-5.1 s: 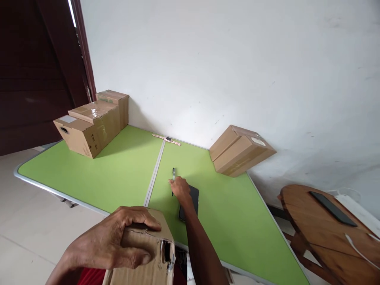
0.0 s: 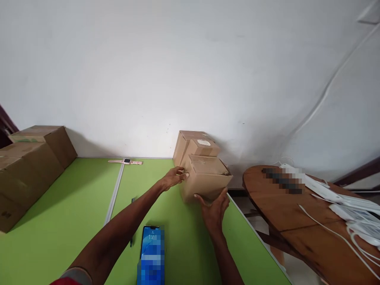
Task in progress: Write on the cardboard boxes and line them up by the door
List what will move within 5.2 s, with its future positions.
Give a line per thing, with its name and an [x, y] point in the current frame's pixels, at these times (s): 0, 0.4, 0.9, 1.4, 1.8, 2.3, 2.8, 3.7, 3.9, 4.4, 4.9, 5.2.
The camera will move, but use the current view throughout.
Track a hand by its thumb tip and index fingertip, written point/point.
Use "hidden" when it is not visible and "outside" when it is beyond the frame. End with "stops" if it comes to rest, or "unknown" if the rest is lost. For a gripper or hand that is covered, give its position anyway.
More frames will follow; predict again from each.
black and clear pen: [132, 230] [132, 230] [132, 230] [132, 230] [132, 230] [132, 230] [132, 230] [132, 230] [132, 230] [132, 230] [119, 224] [126, 280]
slim cardboard box with white label and round hole: [9, 202] [9, 202] [11, 205] [56, 240] [102, 226] [107, 251] [105, 277] outside outside outside outside outside
left hand: [189, 174]/[189, 171] [125, 213]/[128, 203] outside outside outside/[42, 256] outside/[39, 251] outside/[34, 253] outside/[67, 274] outside/[64, 267] outside/[72, 268] outside/[65, 281] outside/[63, 266]

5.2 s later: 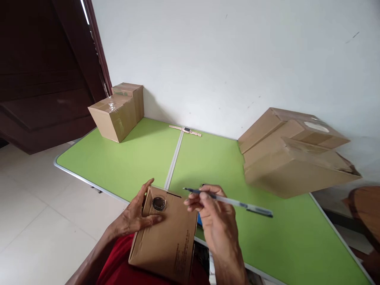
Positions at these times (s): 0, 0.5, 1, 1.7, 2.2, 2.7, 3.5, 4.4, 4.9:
black and clear pen: [229, 202] [191, 220] [205, 218] [188, 169] stops
smartphone in clear case: [200, 219] [200, 219] [200, 219] [200, 219] [212, 208] [213, 210] [174, 234] [235, 204] [215, 195]
slim cardboard box with white label and round hole: [165, 234] [168, 237] [168, 239] [167, 231] [167, 230] [168, 230] [178, 231] stops
left hand: [160, 217]/[152, 180] [166, 226]/[156, 180] [166, 226]/[156, 181] [162, 217]/[150, 182] [159, 211]/[149, 181] [157, 213]/[150, 185] [160, 220]/[163, 186] [167, 213]/[162, 187] [167, 212]/[161, 185]
right hand: [197, 192]/[196, 193] [170, 212]/[169, 209] [181, 211]/[180, 214] [180, 173]/[183, 173] [202, 204]/[216, 205] [205, 207]/[206, 206] [193, 216]/[161, 215] [250, 199]/[224, 193] [221, 189]/[216, 197]

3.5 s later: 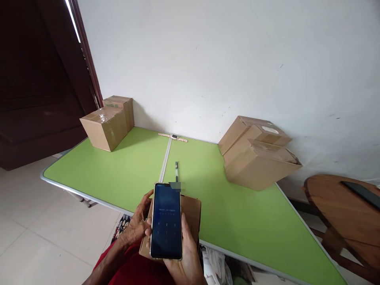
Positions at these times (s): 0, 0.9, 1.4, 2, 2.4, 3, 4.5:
smartphone in clear case: [167, 221] [216, 196] [203, 193] [200, 194] [202, 192] stops
slim cardboard box with white label and round hole: [172, 229] [172, 229] [173, 229] [173, 230] [252, 234] [284, 209] [277, 183]
left hand: [155, 218]/[156, 189] [161, 212]/[155, 190] [161, 212]/[154, 188] [163, 210]/[156, 190] [248, 231]/[243, 195] [271, 235]/[290, 215] [91, 127]/[83, 125]
right hand: [184, 211]/[155, 213] [228, 191]/[209, 190] [207, 187]/[204, 195] [208, 201]/[204, 204] [264, 235]/[265, 221] [338, 201]/[312, 198] unknown

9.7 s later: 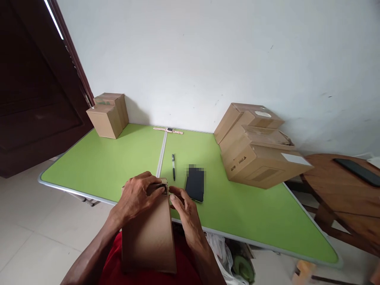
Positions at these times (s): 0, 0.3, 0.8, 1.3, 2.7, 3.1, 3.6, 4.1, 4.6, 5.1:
black and clear pen: [173, 167] [173, 167] [173, 167] [173, 167] [181, 189] [188, 160] [169, 170] stops
smartphone in clear case: [195, 184] [195, 184] [195, 184] [195, 184] [195, 184] [195, 184] [195, 184] [191, 181] [191, 187] [154, 205]
taped cardboard box with corner hole: [148, 227] [149, 225] [148, 226] [148, 225] [146, 226] [146, 226] [146, 224] [146, 224] [146, 225] [136, 230]
left hand: [161, 187]/[166, 183] [157, 187]/[163, 185] [160, 186]/[164, 185] [158, 189]/[162, 185] [161, 202]/[153, 185] [162, 203]/[152, 185] [161, 202]/[151, 185] [161, 203]/[150, 186] [159, 200]/[151, 184] [142, 199]/[144, 195]
right hand: [169, 193]/[166, 189] [167, 190]/[164, 183] [167, 192]/[163, 185] [169, 186]/[164, 184] [169, 188]/[165, 190] [179, 162]/[180, 172] [172, 172]/[180, 174] [186, 186]/[198, 185] [197, 197]/[192, 190] [180, 199]/[154, 202]

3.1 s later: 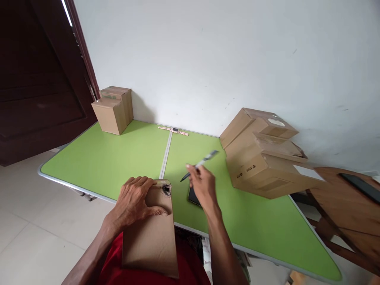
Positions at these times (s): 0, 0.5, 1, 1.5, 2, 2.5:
black and clear pen: [199, 165] [176, 173] stops
smartphone in clear case: [194, 193] [194, 193] [198, 186] [209, 199] [174, 219] [179, 218]
taped cardboard box with corner hole: [150, 231] [150, 229] [150, 229] [150, 229] [140, 235] [142, 234]
left hand: [168, 208]/[156, 188] [167, 207]/[156, 187] [166, 208]/[155, 188] [165, 204]/[156, 186] [146, 202]/[149, 198] [151, 199]/[152, 194]
right hand: [186, 166]/[186, 175] [176, 174]/[183, 176] [189, 189]/[202, 189] [207, 205]/[200, 197] [190, 207]/[162, 208] [193, 209]/[165, 208]

